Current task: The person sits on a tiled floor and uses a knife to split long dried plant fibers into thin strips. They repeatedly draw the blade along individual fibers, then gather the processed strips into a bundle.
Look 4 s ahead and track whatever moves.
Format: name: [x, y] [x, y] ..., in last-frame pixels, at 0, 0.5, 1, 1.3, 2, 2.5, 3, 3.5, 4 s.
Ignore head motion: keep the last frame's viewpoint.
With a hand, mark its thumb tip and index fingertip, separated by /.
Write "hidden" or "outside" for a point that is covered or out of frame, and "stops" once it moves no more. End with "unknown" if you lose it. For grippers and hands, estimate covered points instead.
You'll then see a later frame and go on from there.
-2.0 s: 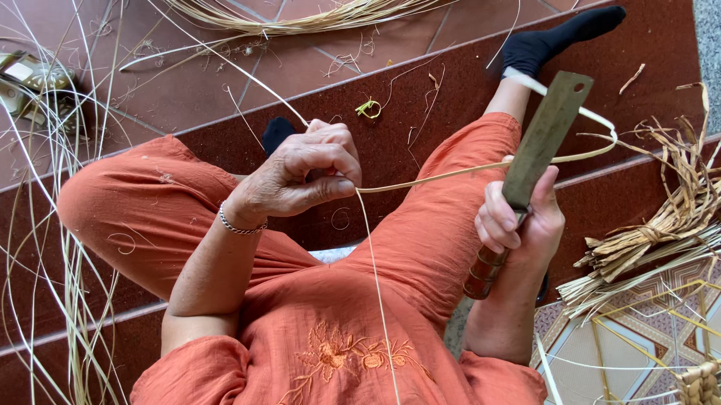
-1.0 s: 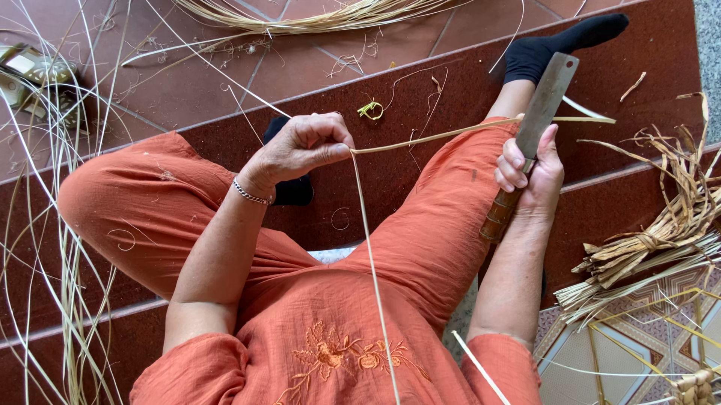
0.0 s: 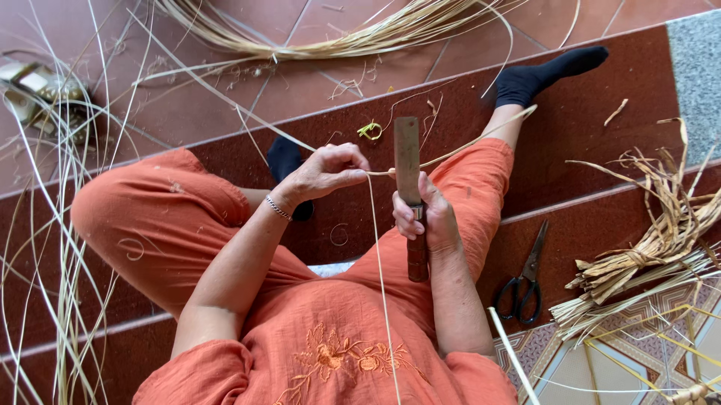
wooden-handled knife: [412, 200] [414, 196] [416, 185] [426, 179] [442, 176] [451, 176] [449, 203] [460, 269] [477, 378]
long pale fiber strip: [372, 173] [347, 165] [335, 153] [334, 149] [331, 132] [407, 116] [429, 171] [519, 399] [402, 371]
left hand: [364, 177]/[363, 176] [341, 156]/[333, 169] [335, 146]/[330, 159] [330, 145]/[328, 158] [324, 132]/[326, 132] [399, 119]/[396, 113] [428, 180]/[424, 171] outside/[403, 388] [352, 297]/[354, 273]
right hand: [428, 173]/[392, 174] [430, 165]/[398, 163] [430, 148]/[401, 147] [442, 139]/[414, 137] [466, 143]/[432, 131] [485, 138]/[440, 119] [482, 183]/[430, 163] outside [513, 380]/[440, 375]

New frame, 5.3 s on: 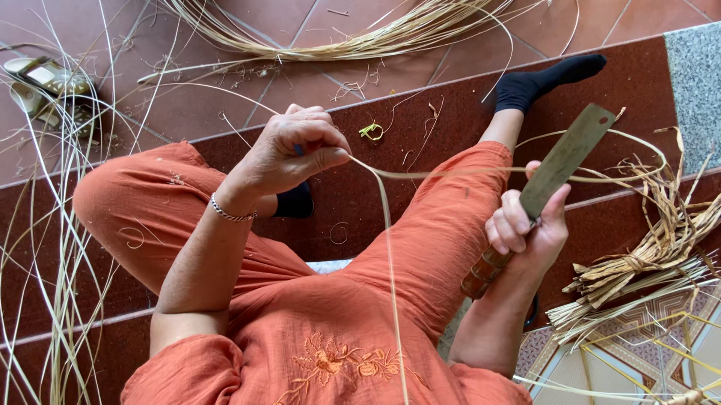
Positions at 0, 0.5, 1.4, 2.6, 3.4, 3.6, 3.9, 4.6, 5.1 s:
wooden-handled knife: [535, 202] [526, 172] [528, 198] [404, 188] [412, 173] [411, 171] [414, 168] [408, 175] [411, 181]
long pale fiber strip: [374, 171] [339, 140] [329, 124] [365, 155] [351, 143] [351, 139] [351, 139] [325, 156] [355, 145]
left hand: [349, 162]/[342, 156] [331, 144]/[329, 144] [324, 130]/[325, 126] [354, 156]/[355, 158] [347, 145]/[351, 145] [347, 142]/[351, 138] [347, 147]/[354, 143] [293, 127]/[301, 130] [324, 143]/[325, 150]
right hand: [572, 190]/[534, 166] [561, 155]/[527, 140] [562, 197]/[519, 149] [422, 156]/[386, 154] [426, 136]/[394, 136] [425, 133]/[394, 132] [428, 128]/[398, 127] [424, 147]/[392, 144] [430, 158]/[393, 148]

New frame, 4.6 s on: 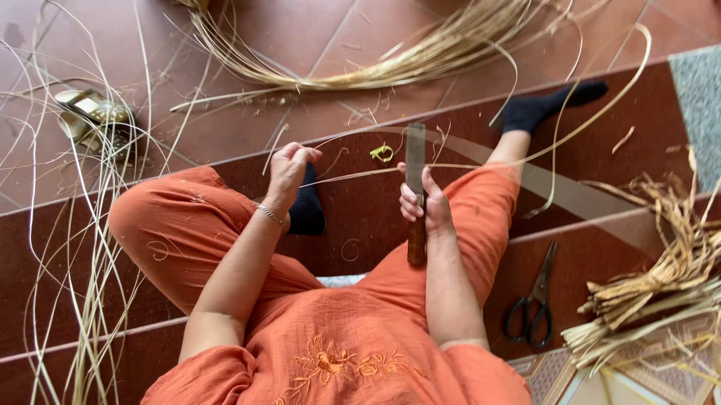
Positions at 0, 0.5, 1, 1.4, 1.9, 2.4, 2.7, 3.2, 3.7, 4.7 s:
wooden-handled knife: [416, 195] [413, 200] [523, 260] [501, 277] [491, 293] stops
long pale fiber strip: [338, 178] [365, 167] [287, 53] [328, 26] [279, 66] [227, 191] [207, 185] [358, 134] [318, 191] [379, 200]
left hand: [309, 151]/[316, 154] [337, 166]/[338, 172] [276, 68]/[276, 75] [282, 26]/[287, 27] [243, 56]/[245, 63] [80, 175]/[75, 173] outside outside [296, 172]/[316, 173] [352, 198]/[370, 184]
right hand: [432, 168]/[401, 166] [436, 179]/[402, 170] [507, 266]/[542, 258] [488, 295]/[525, 282] [516, 241]/[584, 238] [340, 246]/[330, 219] [411, 242]/[401, 219] [453, 205]/[451, 201] [326, 207]/[329, 198] [388, 216]/[393, 204]

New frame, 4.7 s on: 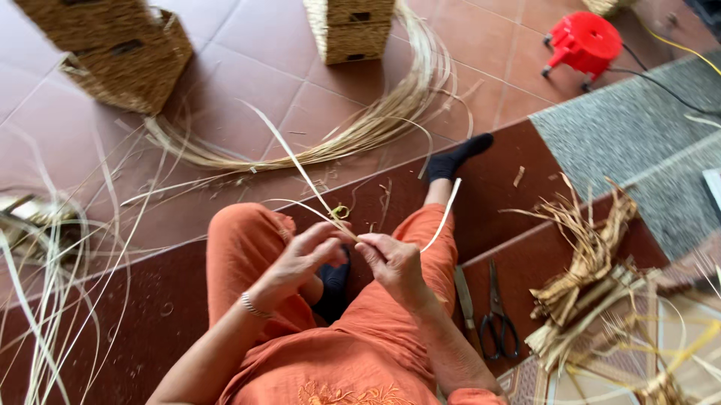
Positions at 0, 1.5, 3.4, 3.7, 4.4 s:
long pale fiber strip: [351, 235] [342, 233] [172, 308] [182, 327] [183, 325]
bundle of thin pale fiber strips: [45, 321] [45, 321] [45, 321] [45, 321] outside
left hand: [330, 238]/[341, 226] [321, 253]/[324, 255] unknown
right hand: [362, 244]/[364, 234] [363, 206]/[362, 202] [156, 250]/[159, 252] [170, 276]/[172, 282] [157, 265]/[151, 271]

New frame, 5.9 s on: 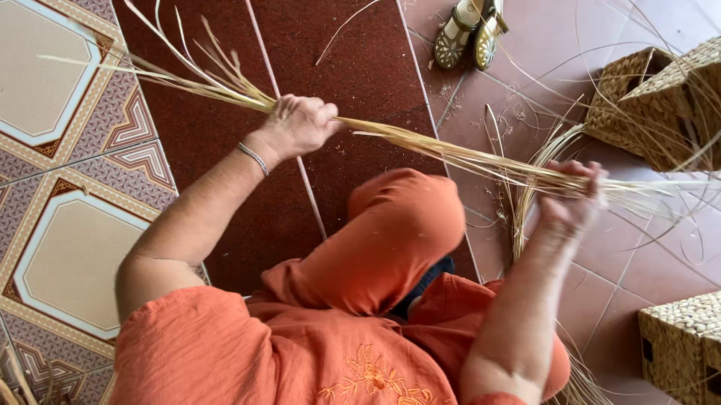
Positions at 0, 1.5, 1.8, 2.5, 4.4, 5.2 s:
bundle of thin pale fiber strips: [400, 137] [409, 174] [409, 172] [463, 180] [365, 365] [348, 394]
right hand: [609, 171]/[601, 165] [408, 142]/[396, 148] [409, 141]/[396, 146] [559, 186]/[544, 165] unknown

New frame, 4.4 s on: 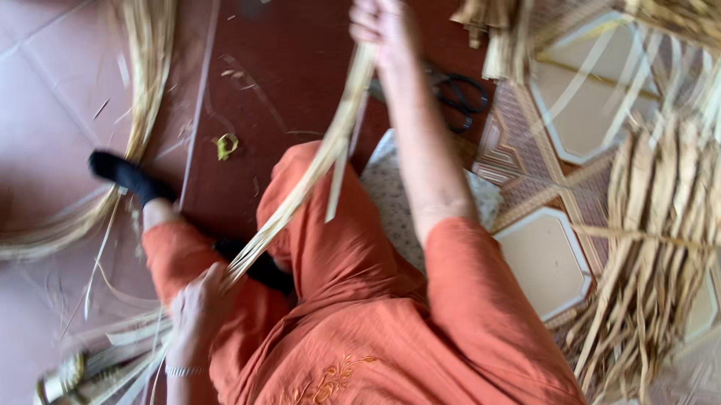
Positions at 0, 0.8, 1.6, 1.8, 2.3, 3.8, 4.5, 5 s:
bundle of thin pale fiber strips: [299, 191] [309, 202] [298, 212] [296, 205] [296, 215] [277, 227] [263, 220] [277, 220]
left hand: [238, 276]/[227, 275] [274, 264]/[261, 255] [279, 267]/[269, 256] [276, 268]/[273, 262] [299, 275]/[269, 241] [244, 291]/[242, 288] [234, 279]/[229, 278] [247, 279]/[238, 277]

